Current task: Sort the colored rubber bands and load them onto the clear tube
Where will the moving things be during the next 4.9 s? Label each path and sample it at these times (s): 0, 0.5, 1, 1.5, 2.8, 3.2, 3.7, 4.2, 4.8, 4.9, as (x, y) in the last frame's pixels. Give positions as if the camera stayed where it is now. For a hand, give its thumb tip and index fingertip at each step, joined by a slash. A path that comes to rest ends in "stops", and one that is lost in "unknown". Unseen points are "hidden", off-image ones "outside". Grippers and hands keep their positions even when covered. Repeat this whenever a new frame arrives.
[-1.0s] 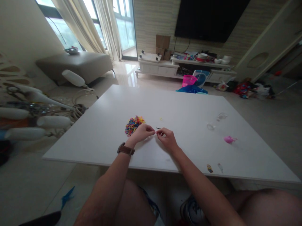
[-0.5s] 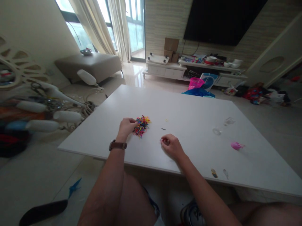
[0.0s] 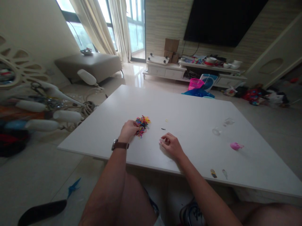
light blue rubber band: hidden hidden hidden hidden hidden hidden hidden (145, 118) (167, 131) (172, 127)
left hand: (139, 129)/(139, 128) (139, 125)/(139, 124) (139, 129)/(138, 129) (140, 132)/(142, 131) (142, 125)/(143, 122) (144, 126)/(145, 125) (141, 126)/(142, 124) (148, 120)/(144, 120) (165, 132)/(164, 132) (160, 127)/(159, 127)
right hand: (161, 142)/(161, 141) (162, 141)/(161, 140) (164, 139)/(163, 139) (165, 139)/(164, 139) (165, 139)/(164, 139) (165, 139)/(164, 139) (165, 138)/(165, 137) (165, 138)/(165, 138) (168, 133)/(167, 133) (174, 128)/(173, 128)

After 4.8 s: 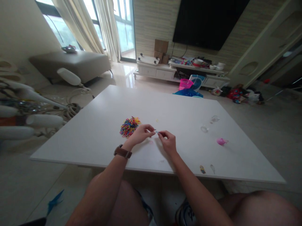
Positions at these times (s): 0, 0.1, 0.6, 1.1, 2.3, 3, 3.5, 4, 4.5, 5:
light blue rubber band: (156, 131) (162, 127) (172, 122) hidden (171, 122) stops
red rubber band: hidden hidden hidden hidden (153, 130) (165, 127) (173, 125) stops
left hand: (156, 133)/(154, 133) (150, 128)/(149, 128) (124, 122)/(126, 121) (128, 128)/(127, 126) (125, 123)/(127, 123) (130, 124)/(129, 120) (120, 124)/(121, 124) (126, 123)/(126, 125) (125, 121)/(126, 124) (128, 124)/(128, 125)
right hand: (159, 133)/(158, 134) (164, 128)/(163, 128) (173, 122)/(173, 122) (168, 124)/(167, 123) (153, 130)/(152, 131) (174, 125)/(173, 124) (173, 126)/(172, 124) (174, 126)/(172, 125) stops

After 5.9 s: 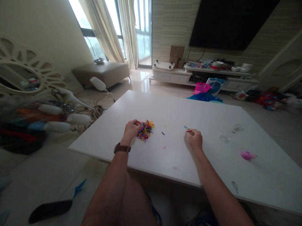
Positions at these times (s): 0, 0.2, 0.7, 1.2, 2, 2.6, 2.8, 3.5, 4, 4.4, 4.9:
left hand: (141, 125)/(141, 125) (145, 130)/(143, 127) (143, 126)/(143, 126) (148, 135)/(149, 134) (143, 126)/(143, 127) (137, 128)/(137, 127) (137, 133)/(139, 131) (137, 130)/(139, 127) (137, 128)/(139, 127) (136, 127)/(137, 127) (135, 131)/(137, 128)

